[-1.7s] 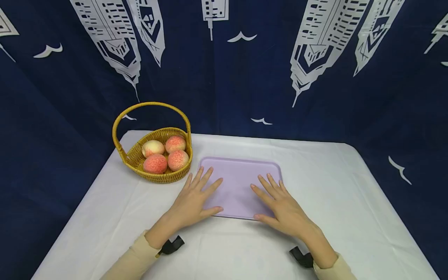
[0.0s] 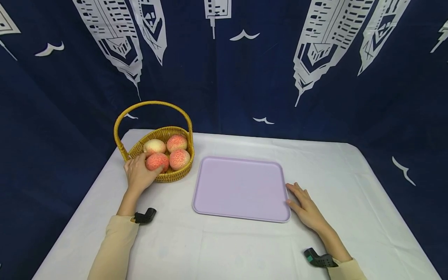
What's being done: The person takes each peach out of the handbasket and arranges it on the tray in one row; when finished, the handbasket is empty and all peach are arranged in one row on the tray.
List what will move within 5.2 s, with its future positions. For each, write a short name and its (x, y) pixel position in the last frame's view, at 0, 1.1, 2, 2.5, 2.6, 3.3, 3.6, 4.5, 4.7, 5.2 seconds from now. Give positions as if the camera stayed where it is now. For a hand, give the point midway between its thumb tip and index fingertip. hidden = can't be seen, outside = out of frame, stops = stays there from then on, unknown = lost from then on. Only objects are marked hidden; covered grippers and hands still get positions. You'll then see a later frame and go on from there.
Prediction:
reddish-pink peach: (158, 163) (185, 157) (259, 174) (273, 181) (275, 182) stops
left hand: (161, 160) (191, 155) (266, 172) (281, 179) (282, 180) (284, 183) (272, 179) (184, 150) (183, 153) (184, 157)

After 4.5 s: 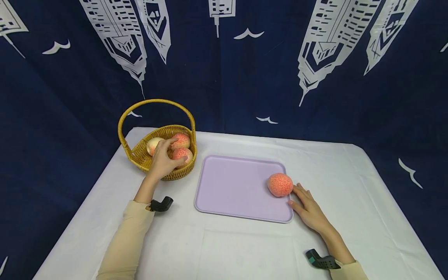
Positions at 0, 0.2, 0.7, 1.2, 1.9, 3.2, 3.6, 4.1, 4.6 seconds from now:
pink speckled peach: (182, 157) (182, 157) (182, 157) (181, 154) (192, 151) (254, 174) (256, 179) stops
left hand: (187, 149) (186, 151) (187, 155) (186, 153) (199, 151) (261, 174) (262, 178) (263, 179) (258, 171)

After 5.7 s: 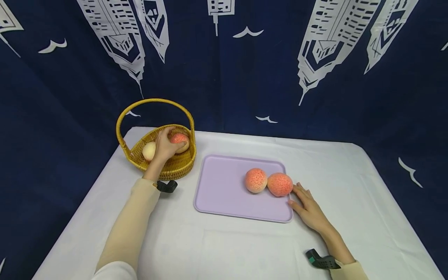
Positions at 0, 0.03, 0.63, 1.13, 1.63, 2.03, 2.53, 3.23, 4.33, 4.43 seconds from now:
pink and cream peach: (180, 143) (180, 143) (179, 142) (179, 139) (176, 139) (191, 146) (224, 164) (232, 174) stops
left hand: (185, 135) (185, 135) (184, 139) (184, 136) (181, 136) (197, 145) (230, 163) (239, 172) (240, 172) (238, 169)

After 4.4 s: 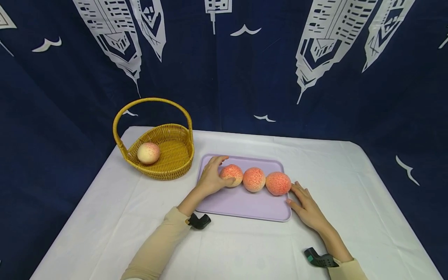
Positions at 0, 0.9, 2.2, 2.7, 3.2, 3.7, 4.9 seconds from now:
pale cream peach with pink blush: (148, 153) (149, 151) (163, 147) (193, 157) (206, 169) (208, 173) (207, 174)
left hand: (236, 168) (157, 144) (170, 146) (199, 156) (213, 169) stops

